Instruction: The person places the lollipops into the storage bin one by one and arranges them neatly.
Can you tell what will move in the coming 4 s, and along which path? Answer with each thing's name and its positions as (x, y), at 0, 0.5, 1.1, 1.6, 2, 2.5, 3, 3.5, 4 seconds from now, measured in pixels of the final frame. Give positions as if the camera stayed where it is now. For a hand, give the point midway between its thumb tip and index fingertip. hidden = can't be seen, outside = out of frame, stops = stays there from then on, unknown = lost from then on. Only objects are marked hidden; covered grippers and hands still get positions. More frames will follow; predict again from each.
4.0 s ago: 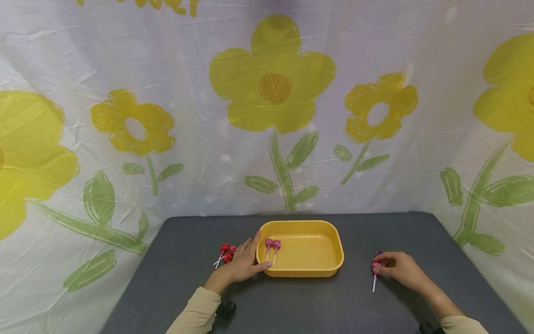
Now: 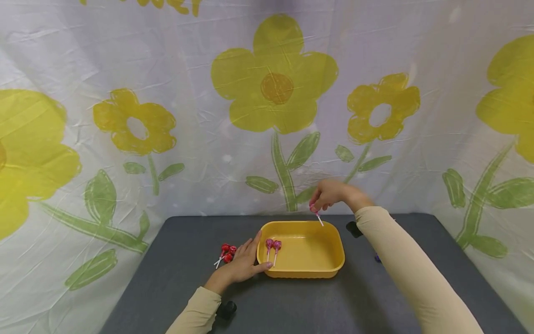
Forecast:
pink lollipop: (315, 212) (304, 217) (300, 225) (296, 230) (293, 233) (291, 236) (290, 239) (288, 241) (287, 243)
right hand: (306, 208) (296, 214) (291, 221) (287, 227) (285, 230) (283, 232) (283, 236) stops

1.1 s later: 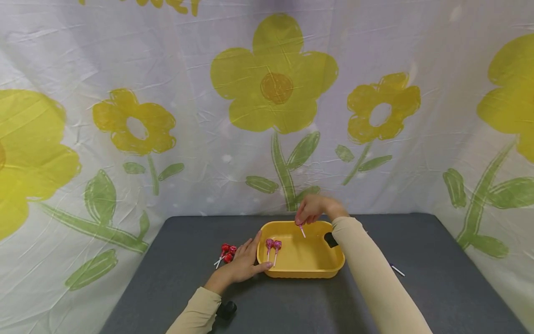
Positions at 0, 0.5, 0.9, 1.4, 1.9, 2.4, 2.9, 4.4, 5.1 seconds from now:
pink lollipop: (300, 225) (296, 230) (293, 233) (291, 236) (290, 239) (288, 241) (287, 243) (286, 247) (286, 248)
right hand: (291, 221) (287, 227) (285, 230) (283, 232) (283, 236) (282, 238) (281, 238) (281, 242) (280, 243)

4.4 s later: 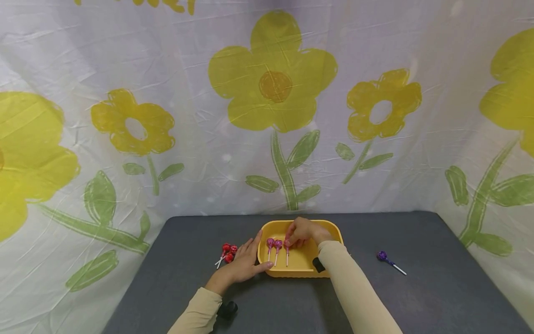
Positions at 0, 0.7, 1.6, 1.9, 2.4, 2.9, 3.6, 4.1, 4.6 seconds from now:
right hand: (281, 242) (281, 242) (283, 239) (285, 235) (294, 230) (314, 222) (342, 229) (359, 239) (368, 251)

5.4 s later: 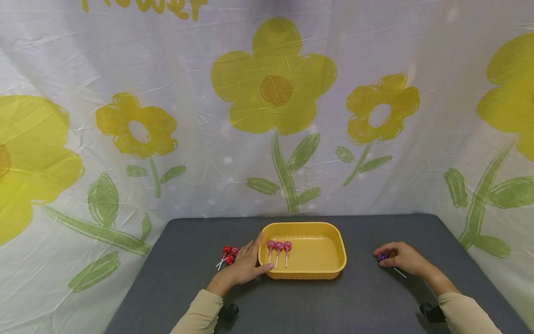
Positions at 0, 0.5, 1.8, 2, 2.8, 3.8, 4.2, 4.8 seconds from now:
purple lollipop: (385, 260) (383, 259) (353, 234) (346, 229) (323, 225) (308, 226) (303, 229) (301, 234)
right hand: (370, 259) (369, 259) (339, 232) (333, 228) (310, 221) (299, 220) (297, 223) (295, 228)

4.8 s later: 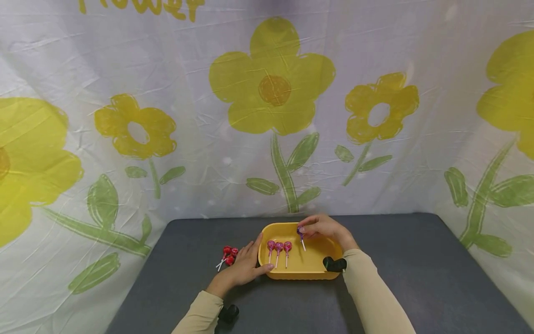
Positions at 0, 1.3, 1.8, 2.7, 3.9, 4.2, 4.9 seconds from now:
purple lollipop: (300, 234) (299, 240) (297, 244) stops
right hand: (294, 228) (292, 235) (291, 238) stops

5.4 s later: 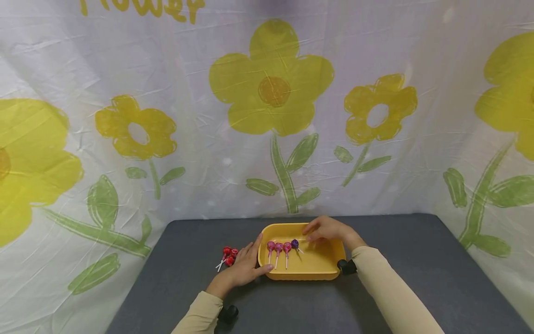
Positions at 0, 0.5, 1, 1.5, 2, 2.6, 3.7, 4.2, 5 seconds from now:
left hand: (263, 248) (263, 249) (262, 248) (262, 248) (263, 249) (262, 249) (246, 236) (239, 250) (237, 258)
right hand: (300, 235) (309, 230) (319, 231) (327, 237) (331, 243) stops

